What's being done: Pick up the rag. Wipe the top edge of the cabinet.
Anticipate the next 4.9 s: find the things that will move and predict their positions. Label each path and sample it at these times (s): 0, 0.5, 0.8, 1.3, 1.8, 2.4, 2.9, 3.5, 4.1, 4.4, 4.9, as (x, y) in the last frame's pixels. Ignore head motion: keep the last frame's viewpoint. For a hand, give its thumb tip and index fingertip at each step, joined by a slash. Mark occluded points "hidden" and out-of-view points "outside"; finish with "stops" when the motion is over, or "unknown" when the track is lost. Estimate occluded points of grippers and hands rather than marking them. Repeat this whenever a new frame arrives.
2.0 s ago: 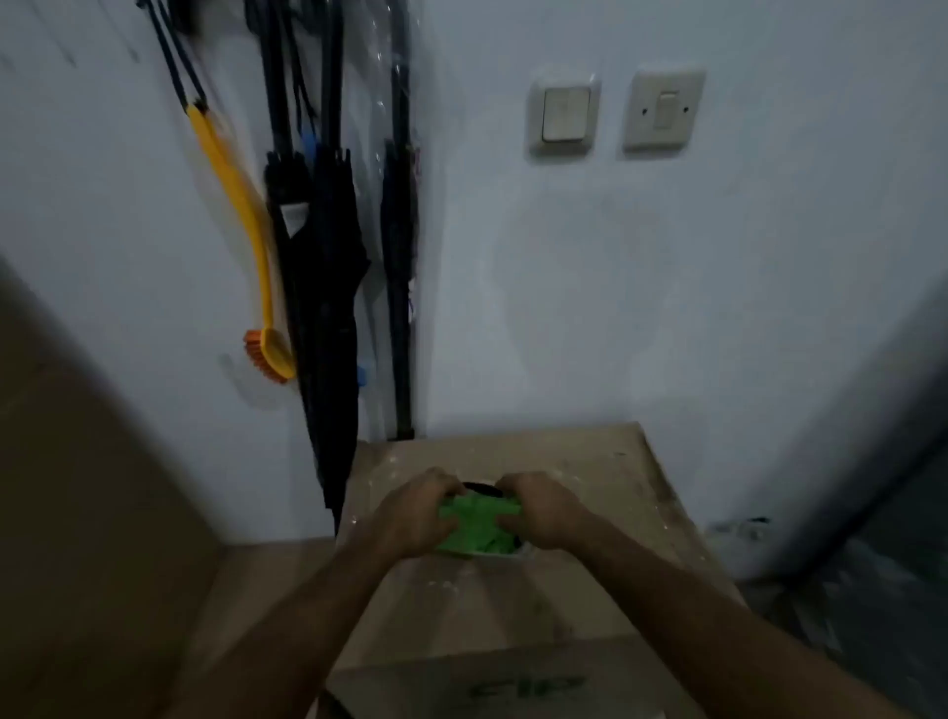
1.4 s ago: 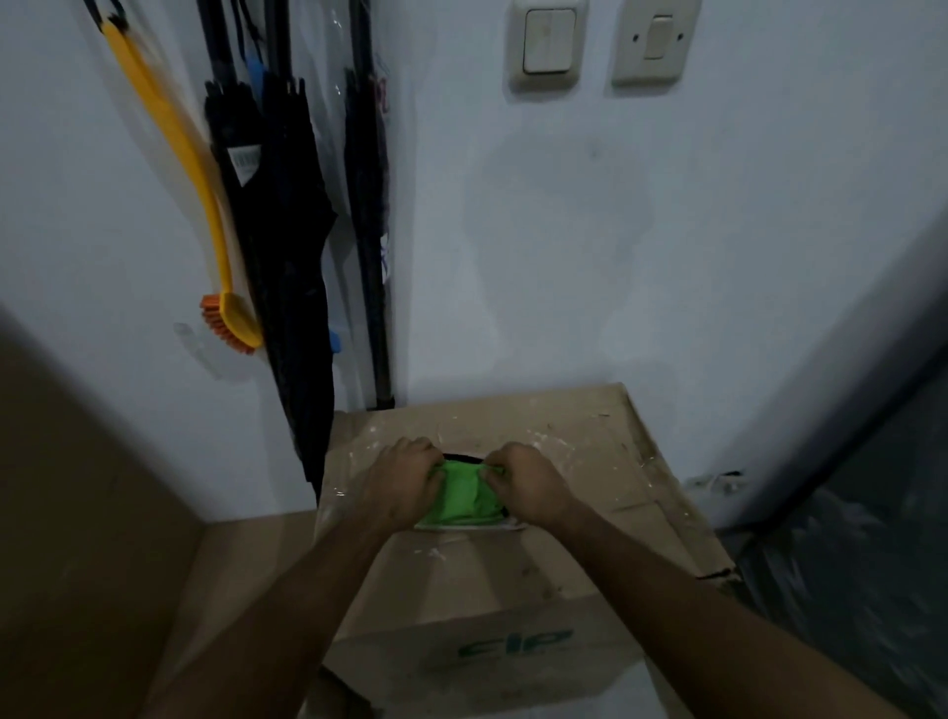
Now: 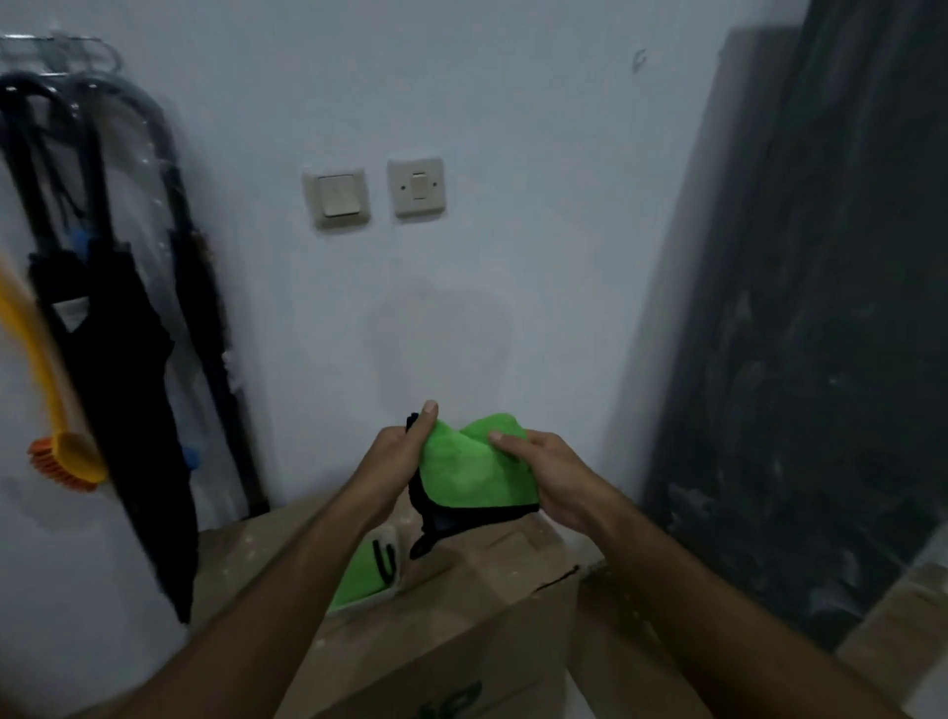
green rag with black trim: (472, 474) (876, 451) outside outside outside outside outside outside outside outside outside
left hand: (434, 405)/(449, 444) (785, 434)/(840, 424) outside outside outside outside outside outside outside outside outside
right hand: (491, 435)/(481, 445) (917, 444)/(917, 426) outside outside outside outside outside outside outside outside outside

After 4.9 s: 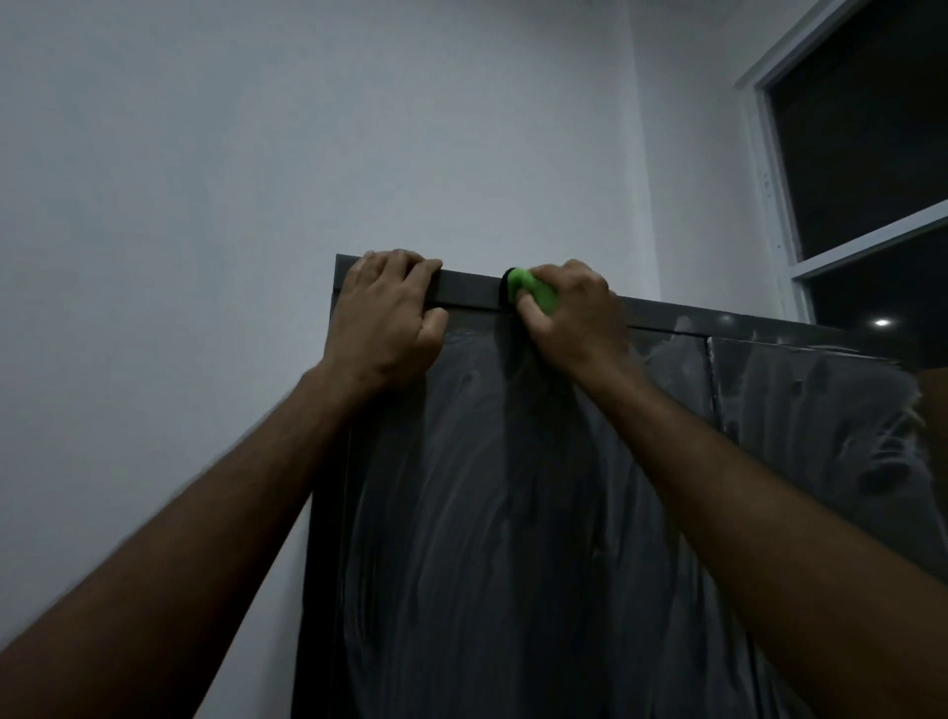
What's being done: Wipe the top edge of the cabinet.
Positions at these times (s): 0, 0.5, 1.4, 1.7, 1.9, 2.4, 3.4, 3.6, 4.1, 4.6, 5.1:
green rag with black trim: (533, 292) (538, 308) (616, 332) (605, 348) (646, 310) (650, 348) (692, 330) (728, 339) (734, 337) (755, 361) (795, 330)
left hand: (432, 308)/(429, 267) (433, 317)/(431, 262) (439, 344)/(417, 278) (439, 345)/(417, 278) (441, 347)/(416, 278) (443, 349)/(417, 279) (696, 363)/(658, 308) (672, 368)/(640, 313) (705, 374)/(643, 315) (742, 383)/(676, 310) (748, 385)/(682, 311)
right hand: (523, 288)/(530, 273) (524, 318)/(536, 300) (608, 335)/(617, 324) (598, 357)/(605, 342) (643, 313)/(649, 303) (644, 361)/(649, 346) (688, 339)/(695, 325) (723, 341)/(729, 333) (725, 345)/(731, 333) (750, 372)/(754, 356) (798, 336)/(799, 327)

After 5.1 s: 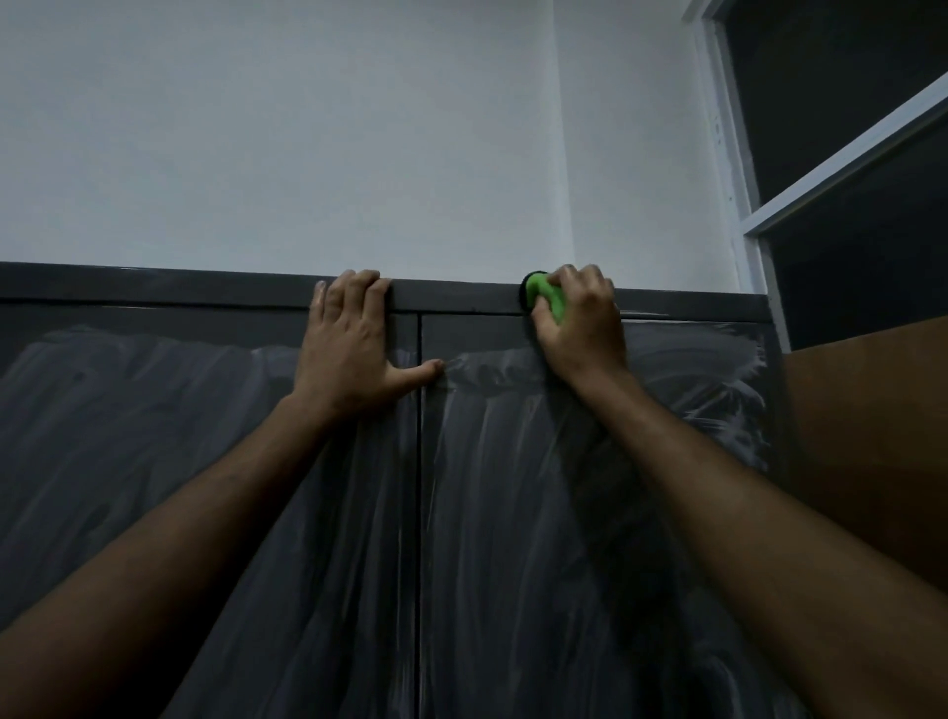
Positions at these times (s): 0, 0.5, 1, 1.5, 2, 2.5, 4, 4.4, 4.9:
green rag with black trim: (545, 293) (524, 308) (600, 327) (654, 299) (636, 323) (682, 328) (786, 323) (774, 356) (781, 387)
left hand: (441, 363)/(386, 284) (489, 368)/(471, 295) (499, 338)/(485, 305) (501, 338)/(486, 314) (506, 343)/(485, 317) (515, 345)/(497, 311) (616, 342)/(601, 302) stops
right hand: (545, 301)/(554, 290) (525, 327)/(531, 309) (598, 337)/(603, 325) (654, 302)/(658, 292) (629, 335)/(634, 321) (676, 333)/(684, 321) (777, 329)/(781, 316) (768, 368)/(770, 351) (769, 402)/(774, 382)

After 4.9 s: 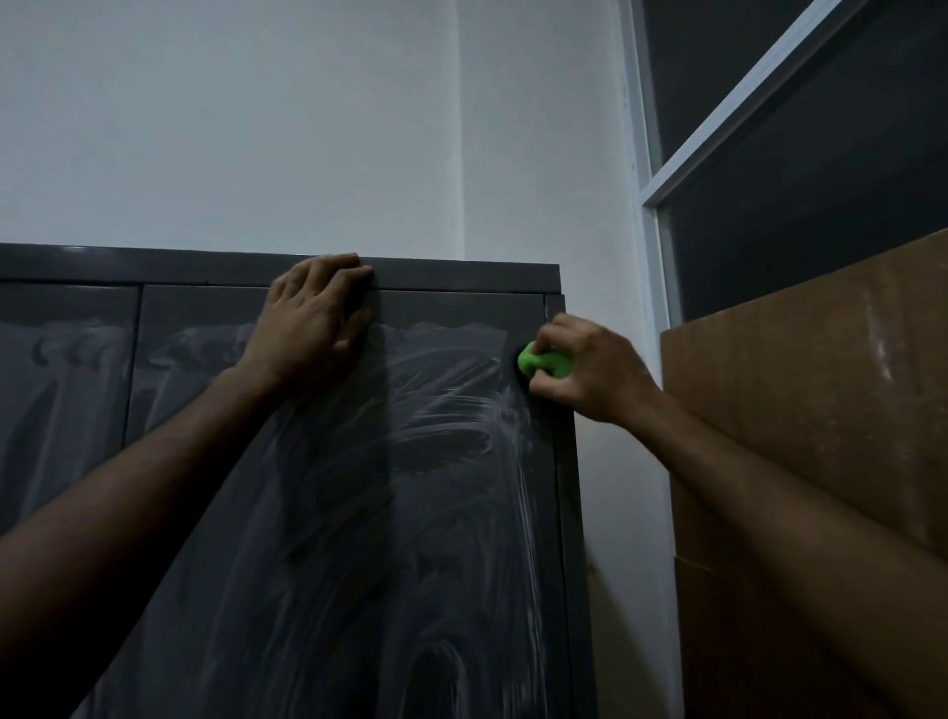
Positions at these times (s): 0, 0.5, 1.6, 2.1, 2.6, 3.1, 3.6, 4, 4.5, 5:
green rag with black trim: (545, 362) (509, 325) (457, 330) (389, 349) (369, 295) (370, 309) (326, 281) (292, 301) (280, 337) (279, 294)
left hand: (369, 315)/(366, 271) (361, 308)/(365, 274) (226, 356)/(222, 291) (195, 333)/(190, 273) (177, 333)/(177, 274) (166, 336)/(174, 276) (164, 339)/(176, 277) (151, 342)/(172, 278) (143, 339)/(170, 278) (116, 344)/(150, 283)
right hand: (530, 378)/(541, 357) (502, 338)/(509, 318) (449, 339)/(458, 321) (380, 366)/(391, 346) (362, 309)/(374, 294) (361, 317)/(375, 302) (324, 300)/(334, 282) (291, 316)/(304, 301) (283, 352)/(293, 335) (278, 306)/(290, 287)

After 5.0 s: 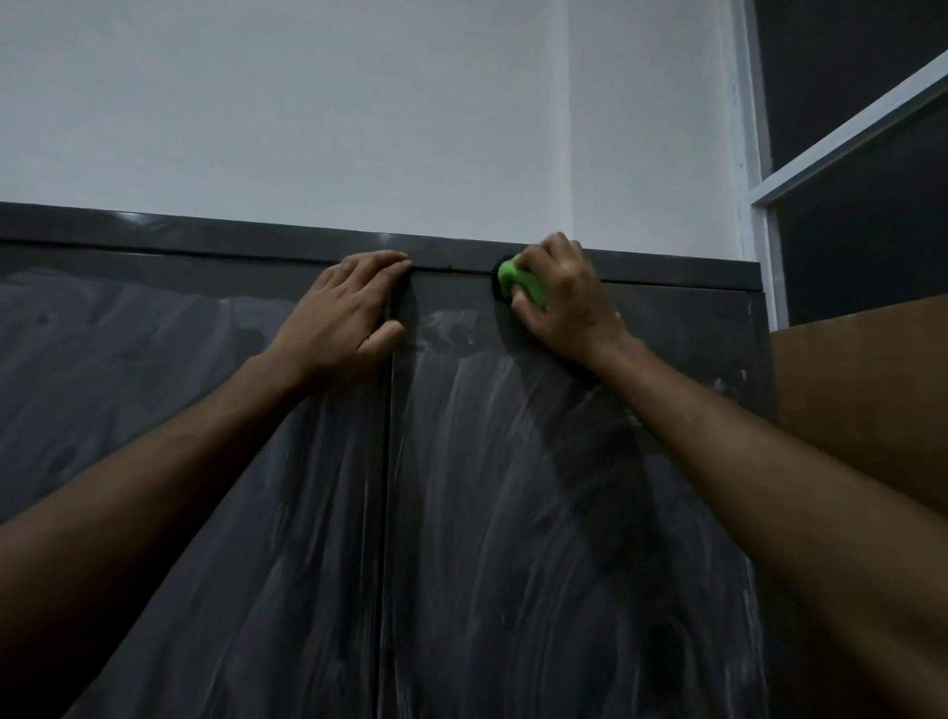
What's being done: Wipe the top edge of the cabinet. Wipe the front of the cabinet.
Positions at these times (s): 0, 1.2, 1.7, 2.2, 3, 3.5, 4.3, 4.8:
green rag with black trim: (520, 282) (465, 295) (427, 350) (508, 390) (603, 398) (618, 360) (670, 298) (565, 301)
left hand: (400, 323)/(404, 267) (383, 321)/(375, 257) (376, 326)/(375, 262) (495, 351)/(480, 352) (558, 350)/(548, 324) (581, 346)/(604, 354) (468, 302)/(446, 251) (461, 301)/(443, 250)
right hand: (522, 293)/(528, 276) (463, 311)/(471, 291) (421, 366)/(425, 341) (499, 327)/(486, 335) (604, 354)/(599, 333) (630, 348)/(630, 303) (678, 298)/(669, 264) (559, 298)/(569, 291)

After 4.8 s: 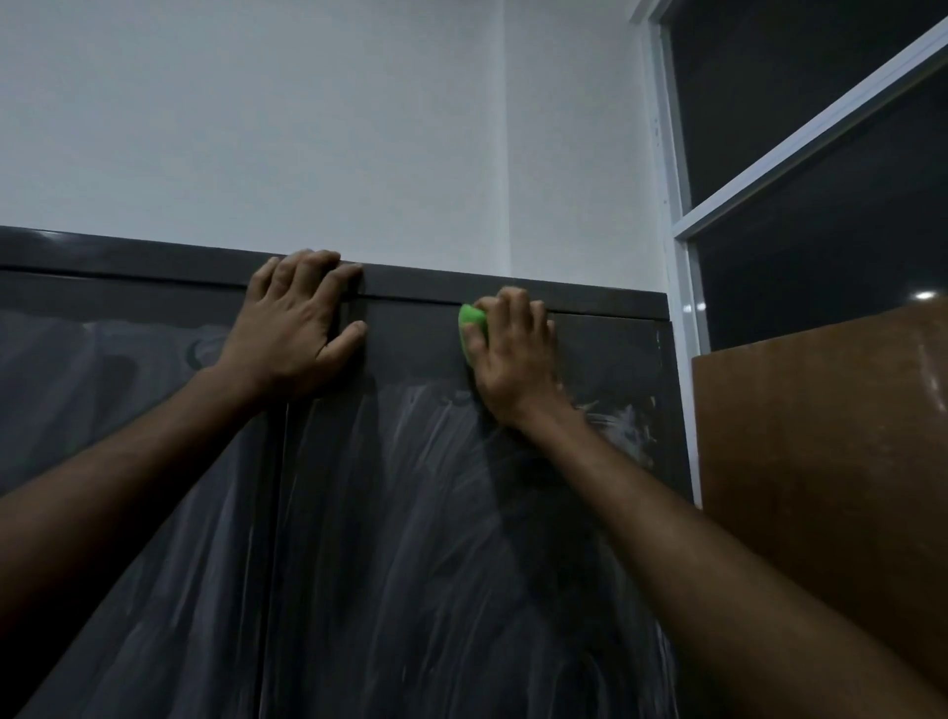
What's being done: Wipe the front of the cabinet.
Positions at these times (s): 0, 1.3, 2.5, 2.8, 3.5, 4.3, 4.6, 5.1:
green rag with black trim: (476, 328) (486, 359) (270, 379) (265, 312) (213, 310) (177, 312) (135, 351) (104, 301)
left hand: (363, 327)/(349, 273) (356, 336)/(348, 277) (195, 339)/(215, 278) (154, 330)/(183, 270) (77, 332)/(127, 270) (40, 334)/(91, 280) outside outside
right hand: (468, 324)/(481, 318) (482, 355)/(498, 346) (257, 381)/(286, 364) (248, 307)/(281, 300) (202, 308)/(241, 298) (170, 303)/(209, 299) (117, 350)/(159, 333) (85, 289)/(134, 287)

